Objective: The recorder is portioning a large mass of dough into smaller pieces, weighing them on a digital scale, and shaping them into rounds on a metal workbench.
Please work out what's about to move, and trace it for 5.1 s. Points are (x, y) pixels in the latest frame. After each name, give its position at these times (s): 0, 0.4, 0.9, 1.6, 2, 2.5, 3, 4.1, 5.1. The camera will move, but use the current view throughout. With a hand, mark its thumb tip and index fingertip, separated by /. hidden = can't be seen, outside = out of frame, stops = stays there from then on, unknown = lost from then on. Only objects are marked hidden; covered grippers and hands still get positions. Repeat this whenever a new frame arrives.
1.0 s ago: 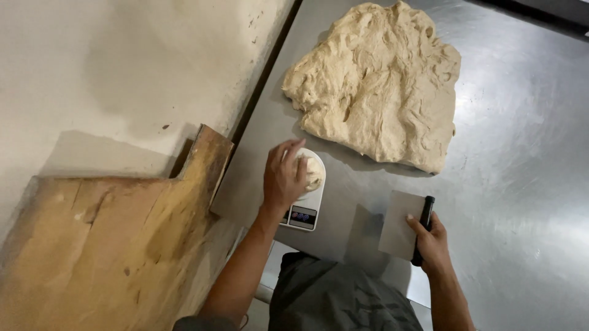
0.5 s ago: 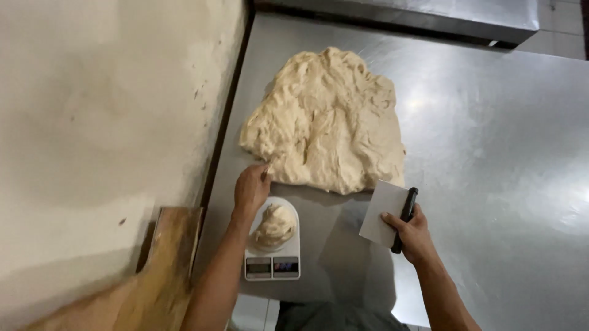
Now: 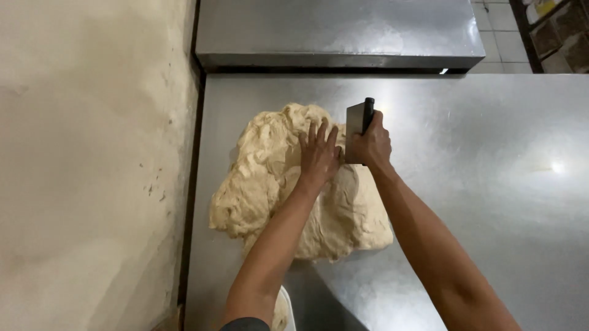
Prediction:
metal dough scraper with black handle: (358, 131) (344, 119) (407, 145) (355, 141) (378, 168) (367, 159) (380, 190) (378, 210) (392, 140)
long strip of dough: hidden hidden (366, 169) (366, 169) (366, 169) (366, 169) (366, 169) (366, 169) (408, 177)
left hand: (338, 149)/(333, 127) (339, 152)/(334, 131) (336, 170)/(326, 150) (331, 182)/(323, 160) (361, 195)/(349, 171) (363, 207)/(351, 182) (363, 209)/(352, 184) (363, 219)/(353, 195) (428, 242)/(401, 206)
right hand: (355, 133)/(370, 118) (338, 123)/(352, 115) (396, 142)/(417, 131) (356, 146)/(370, 124) (385, 167)/(396, 154) (369, 165)/(382, 153) (379, 199)/(390, 189) (387, 220)/(392, 211) (388, 150)/(380, 144)

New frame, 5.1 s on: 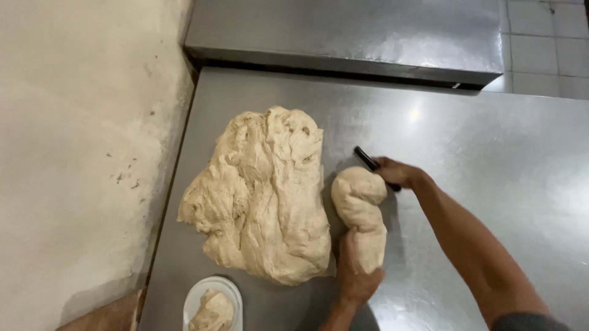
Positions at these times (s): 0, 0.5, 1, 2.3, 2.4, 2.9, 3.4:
metal dough scraper with black handle: (374, 167) outside outside outside outside outside outside
long strip of dough: (363, 217) outside outside outside outside outside outside
left hand: (379, 290)/(356, 245) outside outside outside outside outside outside
right hand: (366, 177)/(363, 169) outside outside outside outside outside outside

